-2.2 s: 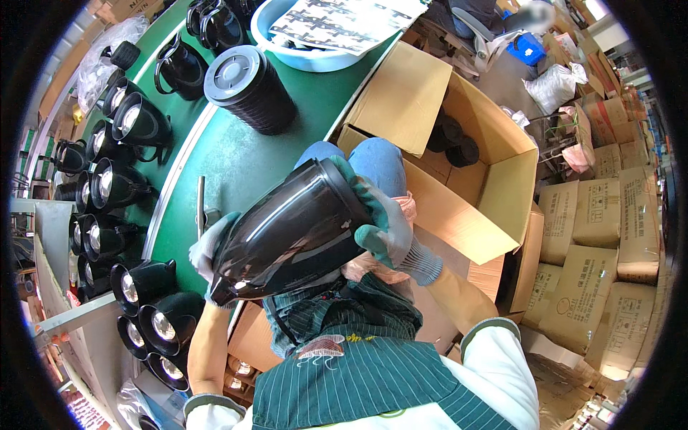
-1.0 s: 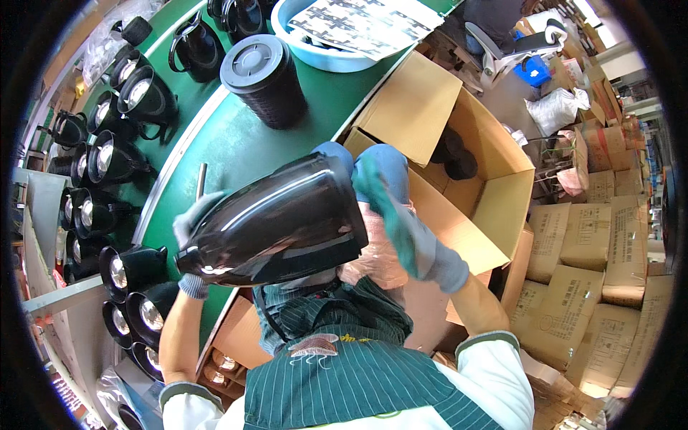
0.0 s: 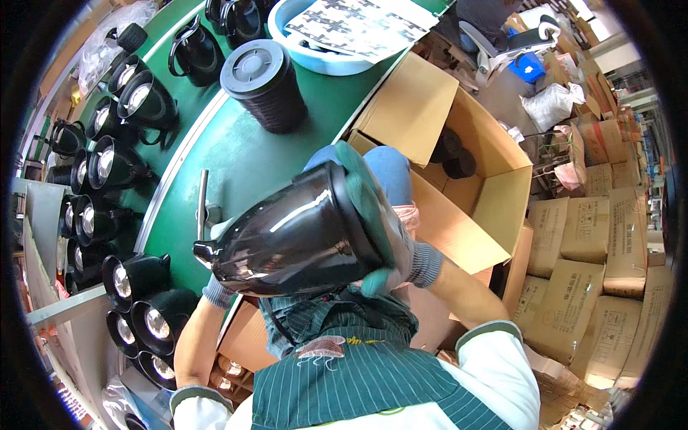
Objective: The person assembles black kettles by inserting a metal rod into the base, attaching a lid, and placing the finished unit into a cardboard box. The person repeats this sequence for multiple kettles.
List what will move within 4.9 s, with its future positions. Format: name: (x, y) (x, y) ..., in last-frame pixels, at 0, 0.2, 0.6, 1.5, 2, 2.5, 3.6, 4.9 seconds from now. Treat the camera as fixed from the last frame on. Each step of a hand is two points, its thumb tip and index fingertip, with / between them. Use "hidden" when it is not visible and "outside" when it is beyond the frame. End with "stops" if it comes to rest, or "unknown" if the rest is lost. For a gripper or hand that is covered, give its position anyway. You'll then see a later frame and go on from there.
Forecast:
glossy black kettle: (290, 236) (293, 231) (289, 246) (199, 106) (212, 49) (214, 40) stops
glossy black kettle: (147, 103) (147, 103) (147, 103) (147, 103) (147, 103) (162, 96) (247, 206) (288, 233)
round black base lid: (253, 67) (253, 67) (253, 67) (253, 67) (253, 67) (253, 67) (253, 67) (350, 229)
left hand: (228, 239)/(243, 217) (249, 230)/(230, 197) (237, 240)/(256, 225) (172, 104)/(172, 94) (192, 37)/(183, 35) (165, 107)/(159, 90) (209, 215)/(179, 198) (269, 231)/(290, 212)
right hand: (359, 284)/(353, 172) (362, 250)/(357, 167) (373, 308)/(362, 196) (339, 216)/(315, 209) (370, 195)/(340, 200) (348, 202)/(327, 194) (269, 188)/(278, 162) (357, 318)/(328, 215)

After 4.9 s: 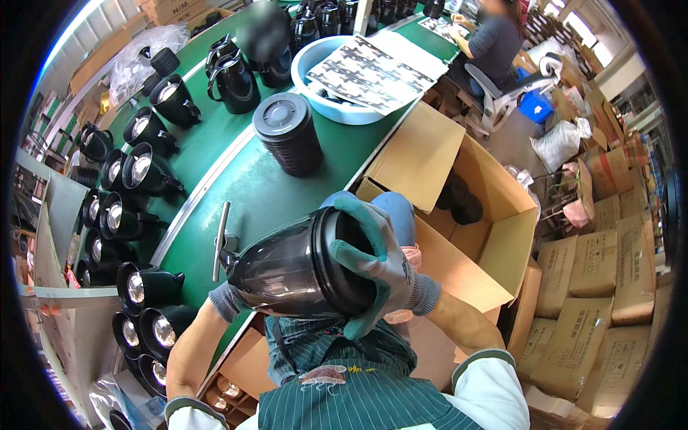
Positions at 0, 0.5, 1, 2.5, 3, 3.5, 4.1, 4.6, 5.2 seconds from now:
glossy black kettle: (295, 267) (316, 256) (305, 264) (309, 261) (329, 249) (343, 296) (349, 301) stops
metal T-handle wrench: (222, 241) (222, 241) (222, 241) (222, 241) (222, 241) (228, 230) (360, 265) (348, 271) (348, 276)
round black base lid: (344, 261) (385, 241) (369, 243) (397, 251) (391, 216) (349, 282) (357, 293) stops
left hand: (278, 263)/(298, 248) (273, 257)/(277, 236) (258, 256)/(251, 234) (268, 248)/(268, 228) (292, 259)/(283, 228) (235, 242)/(218, 227) (351, 295)/(341, 244) (365, 300)/(343, 251) (332, 260)/(343, 231)
right hand: (350, 341)/(325, 249) (379, 294)/(377, 209) (363, 289)/(362, 225) (402, 302)/(398, 214) (408, 221)/(381, 208) (346, 317)/(366, 243) (391, 217)/(366, 202) (344, 223)/(326, 222) (397, 266)/(389, 237)

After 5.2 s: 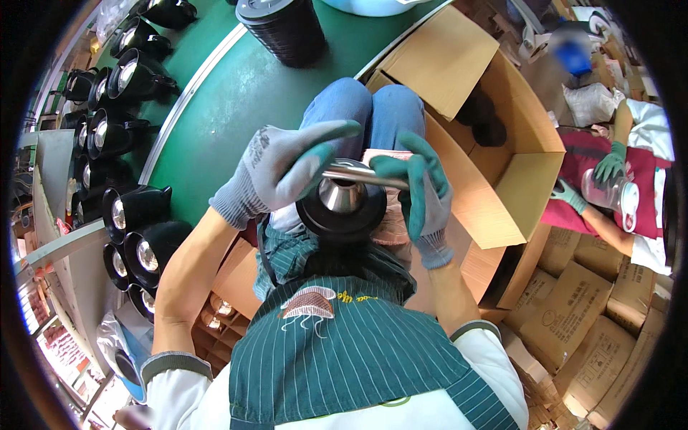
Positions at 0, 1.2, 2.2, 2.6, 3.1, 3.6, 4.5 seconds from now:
glossy black kettle: (342, 215) (182, 27) (195, 10) stops
glossy black kettle: (169, 11) (169, 11) hidden (192, 60) (232, 145) (240, 146) (256, 153)
metal T-handle wrench: (344, 177) (210, 150) stops
round black base lid: (267, 5) (267, 5) (267, 5) (267, 5) (267, 5) outside (297, 117)
left hand: (321, 154)/(342, 119) (181, 45)/(157, 32) unknown
right hand: (409, 171)/(402, 134) (285, 106)/(266, 121) (283, 108)/(268, 104) (213, 90)/(192, 52) (254, 172)/(256, 134) (258, 16)/outside (298, 207)/(282, 70)

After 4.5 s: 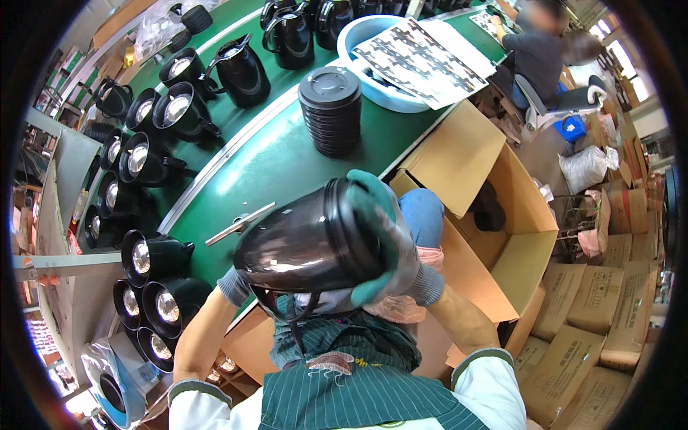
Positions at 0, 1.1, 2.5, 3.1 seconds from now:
glossy black kettle: (301, 241) (309, 245) (332, 248) (327, 239)
round black base lid: (357, 231) (369, 223) (406, 233) (412, 226)
left hand: (274, 228)/(298, 224) (264, 242)/(254, 215) (288, 228)/(288, 207) (281, 235)/(269, 209)
right hand: (353, 304)/(356, 194) (354, 259)/(360, 168) (405, 230)/(389, 190) (435, 246)/(419, 184)

